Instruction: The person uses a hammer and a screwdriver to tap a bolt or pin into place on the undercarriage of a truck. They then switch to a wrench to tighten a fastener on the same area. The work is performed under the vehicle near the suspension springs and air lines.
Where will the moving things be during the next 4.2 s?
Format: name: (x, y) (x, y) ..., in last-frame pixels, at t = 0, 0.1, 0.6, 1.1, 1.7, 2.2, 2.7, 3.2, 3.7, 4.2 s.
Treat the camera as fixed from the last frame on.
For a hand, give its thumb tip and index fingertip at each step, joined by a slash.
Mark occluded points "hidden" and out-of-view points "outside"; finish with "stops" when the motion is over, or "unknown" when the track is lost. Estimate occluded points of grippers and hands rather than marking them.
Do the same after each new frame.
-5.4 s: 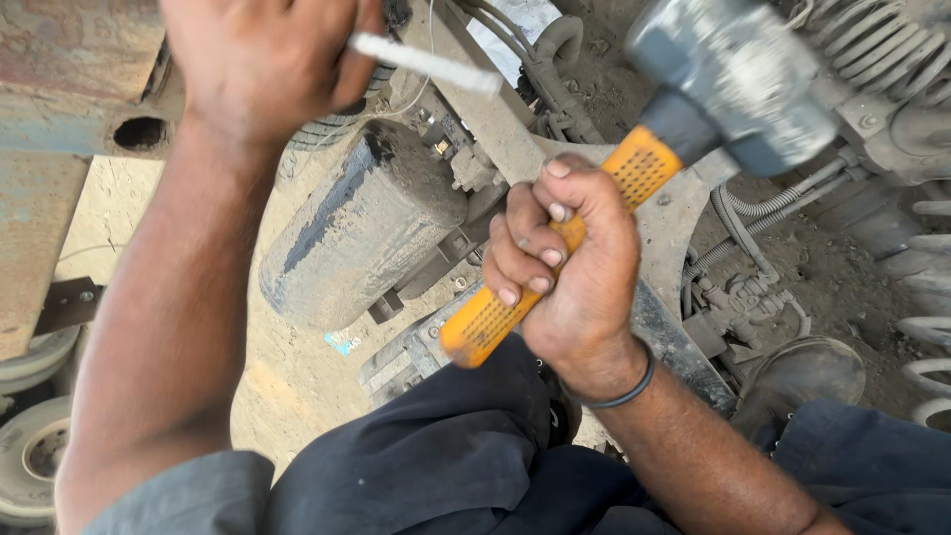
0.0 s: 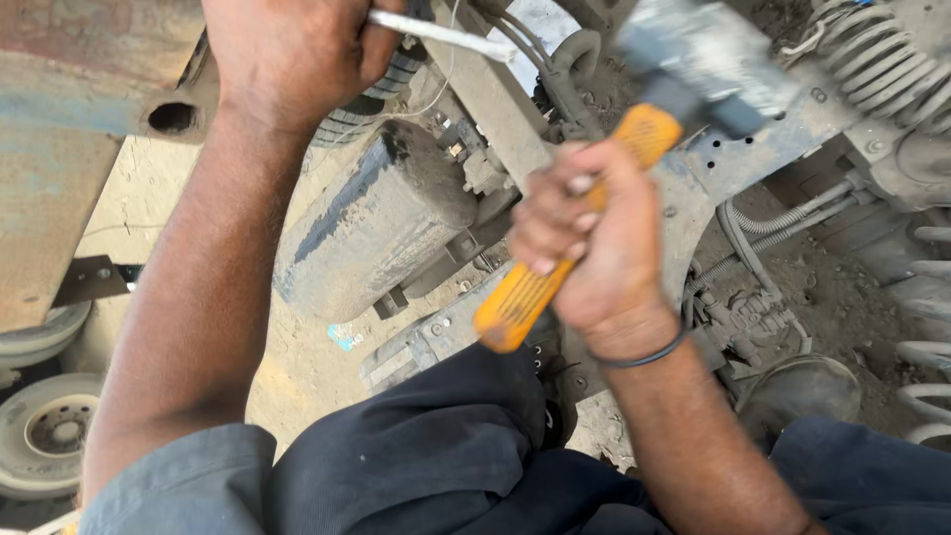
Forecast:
sledge hammer with yellow handle: (642, 141) (663, 141) (647, 134) (638, 132) (621, 127) (668, 92) outside outside outside outside
long screwdriver with green handle: (386, 21) (391, 22) (400, 68) (352, 100) (345, 108) (384, 126) (352, 52) (340, 32) (383, 20) (389, 18)
left hand: outside/(359, 10) (377, 6)/(364, 13) (385, 8)/(370, 39) (352, 34)/(347, 40) (371, 36)/(349, 43) (410, 79)/(379, 105) (410, 78)/(380, 14) (388, 148)/(387, 156) (406, 84)/(465, 135) (424, 80)/(473, 132)
right hand: (585, 171)/(602, 208) (606, 142)/(623, 187) (592, 132)/(609, 176) (586, 131)/(603, 175) (575, 126)/(590, 165) (619, 103)/(634, 132) outside outside outside outside

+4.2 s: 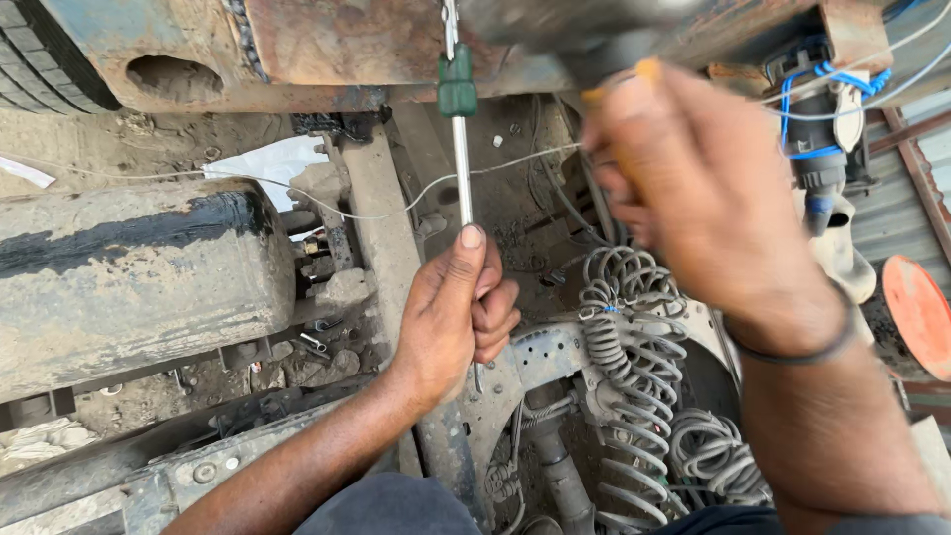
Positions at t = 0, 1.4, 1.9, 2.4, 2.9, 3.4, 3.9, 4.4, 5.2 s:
sledge hammer with yellow handle: (617, 89) (664, 257) (677, 269) (666, 266) (623, 256) (587, 273) (576, 256) (556, 211) (592, 265)
long screwdriver with green handle: (462, 178) (465, 178) (462, 182) (456, 182) (460, 183) (460, 162) (461, 157) (427, 172) (458, 183)
left hand: (465, 236)/(476, 292) (529, 293)/(474, 299) (530, 295)/(475, 299) (460, 231)/(470, 280) (454, 233)/(473, 286) (454, 237)/(477, 285) (454, 231)/(479, 282) (465, 210)/(464, 237) (481, 232)/(472, 281)
right hand: (628, 98)/(603, 152) (675, 227)/(610, 247) (650, 231)/(626, 278) (670, 264)/(621, 240) (635, 265)/(598, 266) (583, 293)/(575, 276) (574, 278)/(561, 279) (542, 229)/(549, 235) (611, 256)/(564, 279)

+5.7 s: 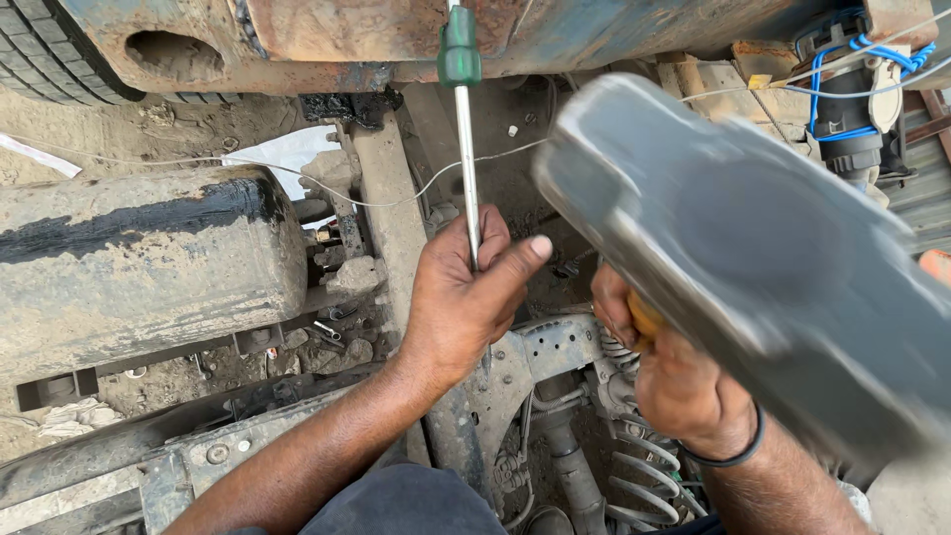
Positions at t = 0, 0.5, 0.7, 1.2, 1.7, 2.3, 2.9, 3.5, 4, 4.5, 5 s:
sledge hammer with yellow handle: (661, 297) (705, 255) (595, 185) (598, 169) (629, 171) (883, 225) (665, 212) (655, 159) (750, 136) (670, 167) (900, 215)
long screwdriver with green handle: (467, 160) (470, 161) (471, 182) (472, 176) (476, 156) (472, 156) (479, 153) (466, 148) stops
left hand: (536, 247)/(484, 267) (538, 256)/(485, 269) (535, 254)/(481, 270) (540, 255)/(492, 264) (525, 220)/(527, 226) (500, 226)/(520, 206) (521, 225)/(510, 180) (507, 210)/(494, 172) (504, 226)/(510, 189) (500, 224)/(512, 189) (510, 222)/(494, 176)
right hand: (677, 277)/(605, 303) (761, 245)/(642, 229) (591, 209)/(589, 215) (612, 207)/(602, 235) (630, 197)/(613, 229) (948, 276)/(745, 225) (711, 196)/(644, 201) (663, 173)/(630, 210) (798, 142)/(716, 196) (683, 191)/(638, 218) (917, 240)/(758, 238)

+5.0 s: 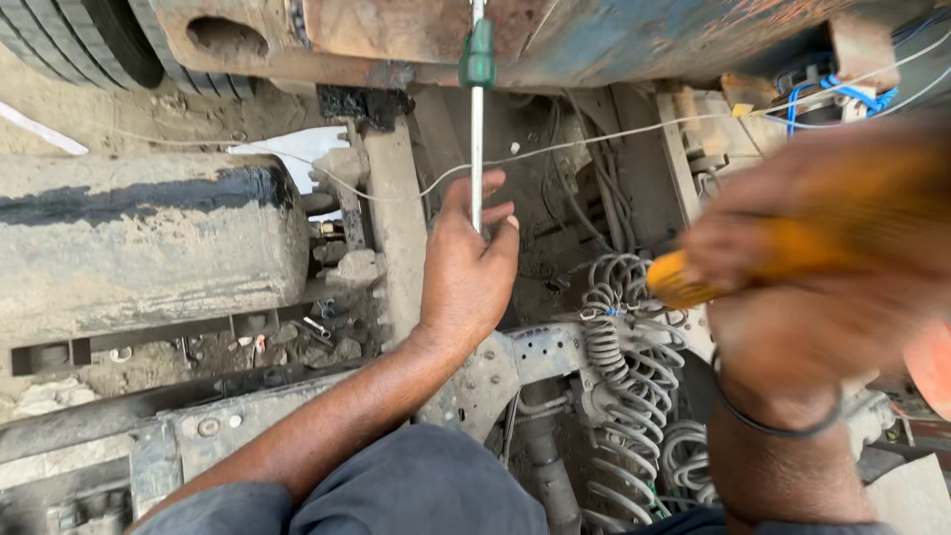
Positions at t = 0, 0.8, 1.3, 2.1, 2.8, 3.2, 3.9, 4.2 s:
sledge hammer with yellow handle: (847, 223) (651, 171) (633, 181) (563, 241) (522, 292) (499, 301) (515, 294) (599, 293)
long screwdriver with green handle: (477, 149) (469, 148) (461, 149) (409, 269) (379, 275) (351, 257) (373, 255) (356, 256)
left hand: (509, 223)/(497, 179) (502, 225)/(500, 199) (506, 214)/(500, 189) (426, 273)/(434, 266) (408, 274)/(388, 251) (374, 255)/(364, 257) (387, 261)/(390, 260) (377, 255)/(376, 260)
right hand: (859, 243)/(731, 242) (670, 186)/(629, 224) (667, 188)/(614, 225) (550, 226)/(539, 266) (505, 298)/(522, 309) (473, 299)/(505, 318) (496, 304)/(500, 307) (568, 307)/(545, 302)

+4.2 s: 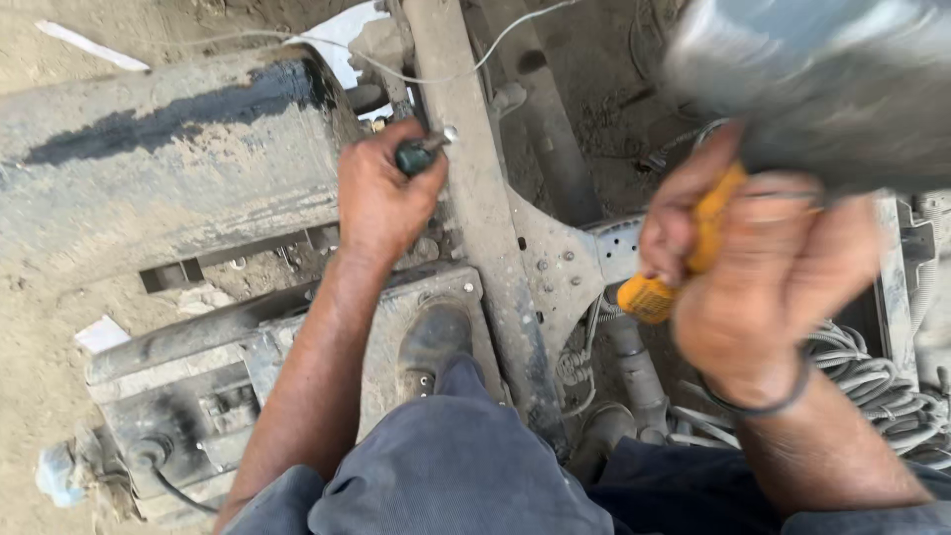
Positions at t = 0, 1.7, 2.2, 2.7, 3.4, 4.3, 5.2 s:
sledge hammer with yellow handle: (728, 186) (551, 218) (536, 214) (535, 213) (528, 211) (512, 218) (508, 224)
long screwdriver with green handle: (412, 158) (370, 136) (478, 183) (482, 184) (475, 185) (464, 182) (459, 184)
left hand: (435, 154)/(434, 160) (425, 195)/(420, 180) (454, 159)/(447, 154) (480, 124)/(488, 152) (454, 128)/(453, 155) (436, 130)/(434, 156) (431, 134)/(430, 170)
right hand: (679, 211)/(643, 203) (532, 223)/(548, 237) (519, 220)/(538, 232) (519, 203)/(533, 207) (507, 205)/(528, 195) (501, 213)/(524, 201) (496, 219)/(517, 214)

